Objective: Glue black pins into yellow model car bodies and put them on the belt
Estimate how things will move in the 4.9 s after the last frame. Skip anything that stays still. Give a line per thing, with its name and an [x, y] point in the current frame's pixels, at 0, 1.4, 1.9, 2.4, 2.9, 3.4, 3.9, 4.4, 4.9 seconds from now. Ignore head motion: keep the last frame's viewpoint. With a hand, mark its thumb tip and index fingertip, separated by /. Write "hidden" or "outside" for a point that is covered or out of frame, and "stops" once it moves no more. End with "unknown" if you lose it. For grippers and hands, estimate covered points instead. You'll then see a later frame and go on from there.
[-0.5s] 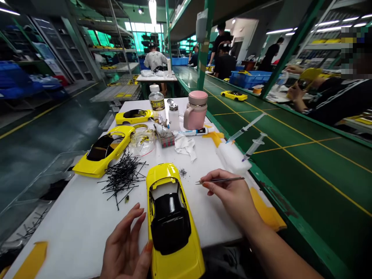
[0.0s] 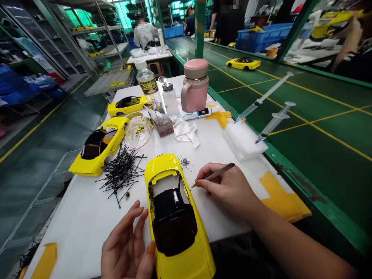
metal tweezers: [214, 175] hidden hidden hidden hidden hidden [346, 166] [237, 180] [216, 157]
yellow model car body: hidden hidden outside [286, 100] [225, 103] [227, 107] [231, 114] stops

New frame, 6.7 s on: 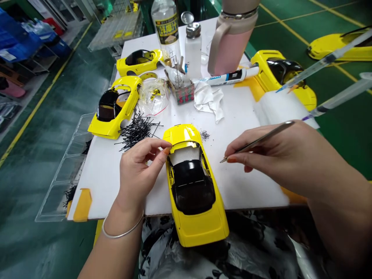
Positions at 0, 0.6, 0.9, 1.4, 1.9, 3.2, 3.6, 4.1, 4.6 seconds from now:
metal tweezers: [257, 141] [229, 160] [221, 163] [292, 166] [280, 209] [276, 207] [274, 206] [274, 206] [271, 206]
right hand: [224, 155]/[224, 159] [212, 169]/[215, 178] [209, 171]/[210, 181] [242, 171]/[242, 172] [247, 203]/[248, 204] [243, 197]/[241, 200] [242, 197]/[241, 200] stops

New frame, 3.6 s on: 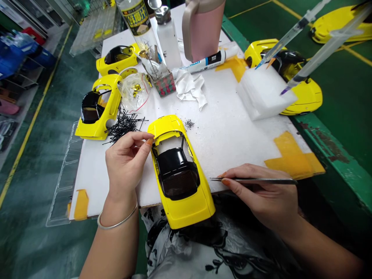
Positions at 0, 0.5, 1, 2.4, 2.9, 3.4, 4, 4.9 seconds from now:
metal tweezers: [254, 181] [254, 181] [251, 181] [250, 183] [250, 185] [251, 186] [249, 181] [235, 194]
right hand: [226, 177]/[223, 180] [226, 176]/[223, 179] [223, 176]/[221, 180] [224, 178]/[219, 182] [224, 181]/[219, 185] [225, 181]/[220, 185] [220, 168]/[209, 172] [217, 176]/[201, 178]

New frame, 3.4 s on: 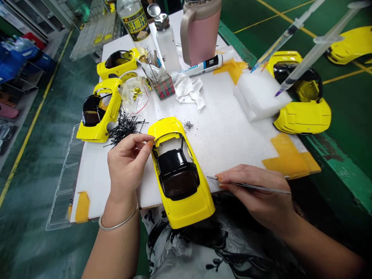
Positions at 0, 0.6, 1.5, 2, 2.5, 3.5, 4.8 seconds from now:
metal tweezers: [249, 185] [246, 180] [233, 193] [224, 202] [227, 202] [255, 148] [246, 154]
right hand: [224, 181]/[219, 185] [219, 168]/[208, 172] [216, 176]/[201, 178] [216, 185]/[199, 183] [214, 183]/[201, 182] [228, 153]/[227, 150] [223, 153]/[219, 153]

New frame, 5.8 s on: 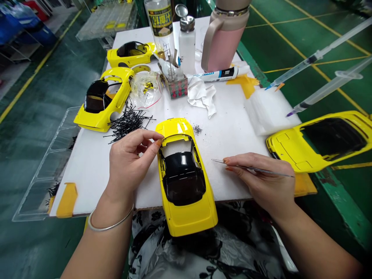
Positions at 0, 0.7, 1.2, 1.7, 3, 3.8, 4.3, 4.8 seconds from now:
metal tweezers: [253, 168] [250, 167] [249, 168] [249, 169] [264, 181] outside hidden hidden
yellow model car body: [358, 98] [358, 98] [358, 98] [358, 98] [358, 98] [358, 98] outside hidden
right hand: [228, 165]/[225, 165] [226, 166]/[224, 165] [225, 167]/[224, 165] [225, 167]/[223, 165] [236, 169]/[231, 169] [371, 119]/[343, 113] outside unknown

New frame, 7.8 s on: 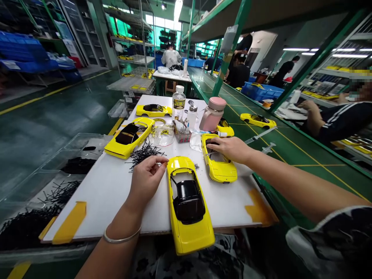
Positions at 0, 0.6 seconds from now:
right hand: [218, 146]/[207, 147] [230, 140]/[219, 153]

